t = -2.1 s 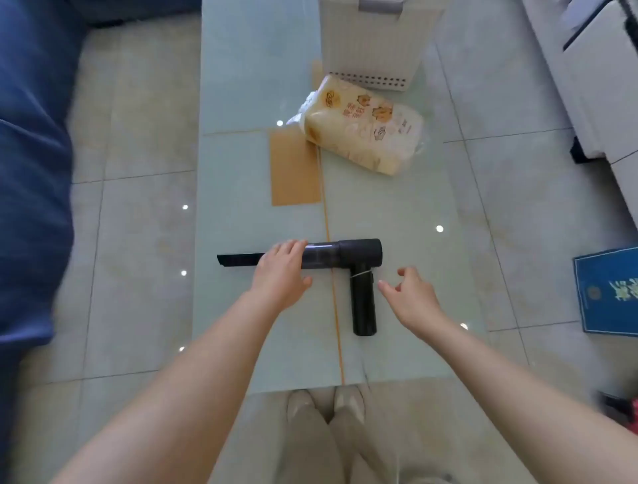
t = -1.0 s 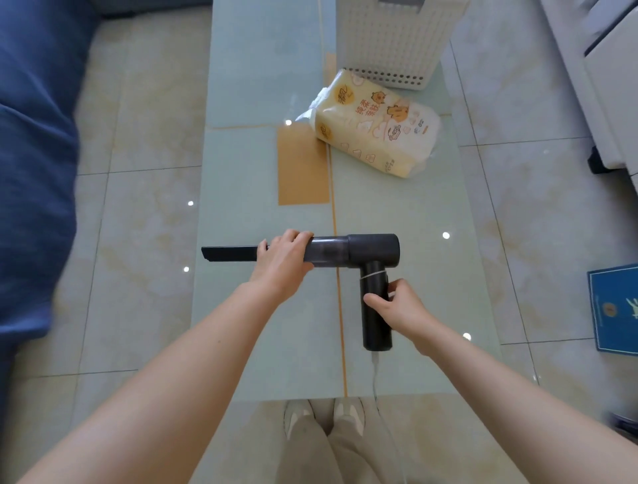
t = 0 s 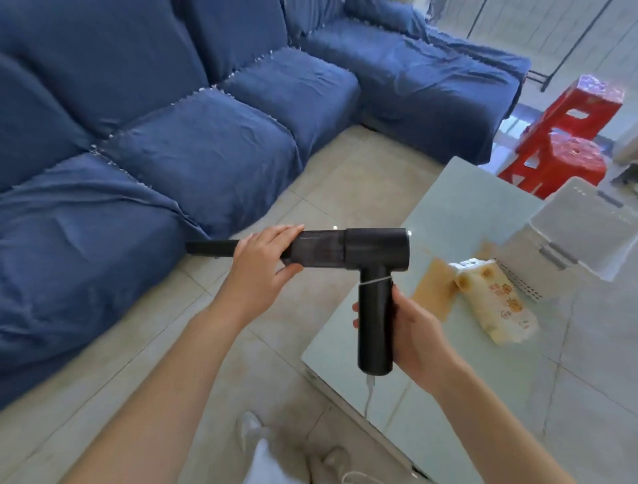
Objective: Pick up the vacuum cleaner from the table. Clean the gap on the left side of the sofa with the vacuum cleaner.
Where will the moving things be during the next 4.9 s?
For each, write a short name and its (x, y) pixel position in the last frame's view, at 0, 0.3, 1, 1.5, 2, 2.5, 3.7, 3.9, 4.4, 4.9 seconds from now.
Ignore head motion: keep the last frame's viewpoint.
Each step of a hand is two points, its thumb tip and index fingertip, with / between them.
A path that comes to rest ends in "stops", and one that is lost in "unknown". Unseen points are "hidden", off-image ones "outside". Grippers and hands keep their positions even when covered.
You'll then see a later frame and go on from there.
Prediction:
black handheld vacuum cleaner: (350, 248) (188, 226) outside outside outside outside outside outside outside outside
left hand: (299, 262)/(299, 227) (139, 251)/(133, 210) outside outside outside (8, 277)/outside (34, 282)/(25, 277) (35, 278)/(27, 275) stops
right hand: (391, 290)/(365, 296) (226, 259)/(216, 272) (50, 196)/(38, 220) outside/(2, 163) outside outside outside outside outside outside

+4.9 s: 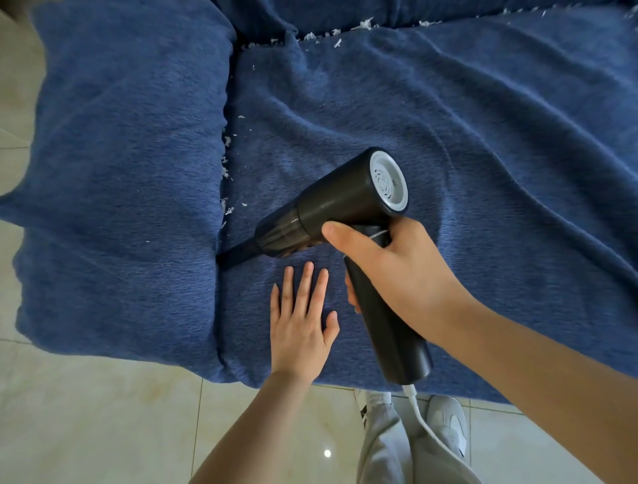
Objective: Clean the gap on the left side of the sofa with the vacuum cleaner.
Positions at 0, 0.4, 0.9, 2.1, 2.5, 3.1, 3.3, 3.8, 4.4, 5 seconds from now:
black handheld vacuum cleaner: (325, 207) (324, 196) (338, 170) (304, 140) (331, 119) (349, 107) (335, 90) (328, 67) (314, 77) (334, 27)
left hand: (326, 309)/(317, 275) (329, 310)/(321, 275) (304, 274)/(298, 239) (309, 269)/(303, 234) (309, 269)/(303, 234) (308, 261)/(304, 227) (308, 243)/(304, 210) (307, 220)/(303, 186) stops
right hand: (324, 225)/(342, 258) (323, 211)/(336, 243) (337, 181)/(347, 217) (301, 155)/(318, 199) (331, 133)/(340, 180) (352, 126)/(369, 175) (342, 106)/(363, 157) (328, 86)/(342, 128) (315, 93)/(331, 138) (338, 43)/(348, 100)

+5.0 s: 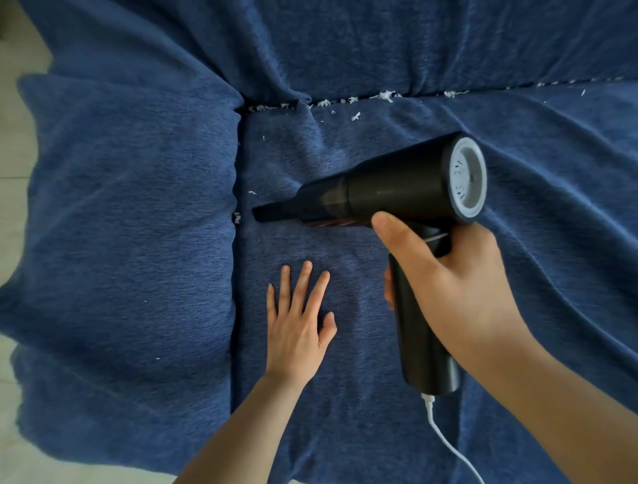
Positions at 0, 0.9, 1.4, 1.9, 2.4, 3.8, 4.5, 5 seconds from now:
black handheld vacuum cleaner: (379, 191) (327, 188) (358, 172) (350, 183) (354, 114) (339, 103) (339, 116) (343, 125)
left hand: (326, 313)/(322, 274) (329, 314)/(323, 273) (328, 313)/(324, 274) (324, 311)/(324, 274) (319, 235)/(309, 204) (325, 219)/(313, 180) (332, 217)/(316, 171) (327, 221)/(312, 186)
right hand: (385, 215)/(393, 267) (325, 204)/(341, 240) (366, 204)/(390, 247) (349, 229)/(389, 248) (357, 156)/(377, 159) (334, 115)/(342, 142) (338, 132)/(343, 155) (343, 141)/(351, 168)

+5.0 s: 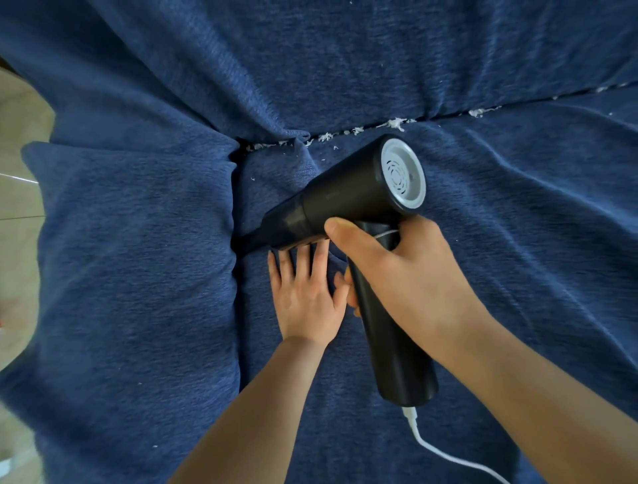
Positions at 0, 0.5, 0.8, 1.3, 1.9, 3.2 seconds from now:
black handheld vacuum cleaner: (329, 201) (327, 221) (344, 192) (345, 150) (346, 112) (327, 117)
left hand: (336, 273)/(316, 236) (337, 279)/(317, 251) (335, 276)/(318, 238) stops
right hand: (330, 222)/(344, 251) (331, 243)/(345, 278) (346, 216)/(359, 255) (348, 171)/(364, 213) (345, 135)/(360, 184) (324, 148)/(342, 179)

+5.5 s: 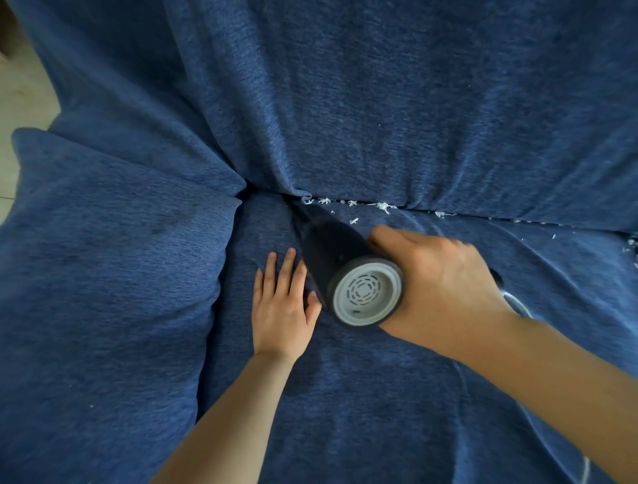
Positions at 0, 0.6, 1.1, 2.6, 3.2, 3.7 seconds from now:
black handheld vacuum cleaner: (332, 251) (377, 271) (428, 268) (363, 252) (439, 283) (463, 294)
left hand: (308, 295)/(296, 254) (307, 291)/(298, 262) (310, 290)/(299, 262) (314, 294)/(304, 254) (349, 278)/(317, 244) (343, 288)/(331, 248)
right hand: (364, 295)/(386, 269) (413, 318)/(440, 296) (466, 310)/(477, 287) (388, 285)/(412, 265) (488, 322)/(502, 304) (517, 327)/(530, 315)

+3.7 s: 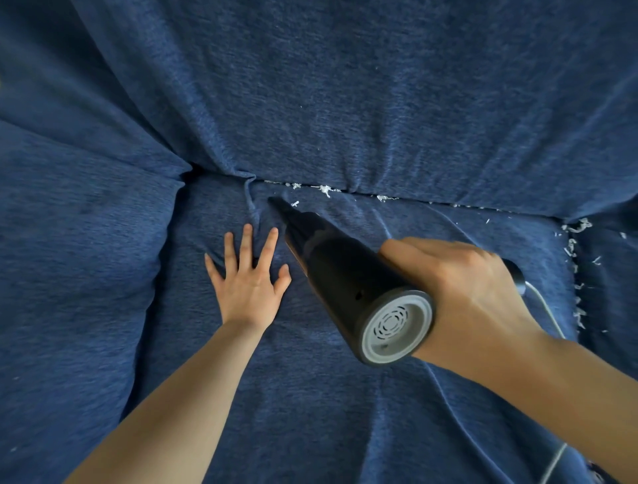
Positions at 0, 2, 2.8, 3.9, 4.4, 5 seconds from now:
black handheld vacuum cleaner: (341, 272) (322, 233) (348, 228) (374, 244) (415, 236) (459, 250)
left hand: (278, 269)/(270, 231) (305, 269)/(286, 232) (310, 264)/(292, 225) (306, 257)/(293, 226) stops
right hand: (381, 304)/(400, 292) (346, 262)/(367, 240) (373, 268)/(398, 239) (395, 281)/(419, 261) (447, 268)/(454, 247) (498, 287)/(521, 274)

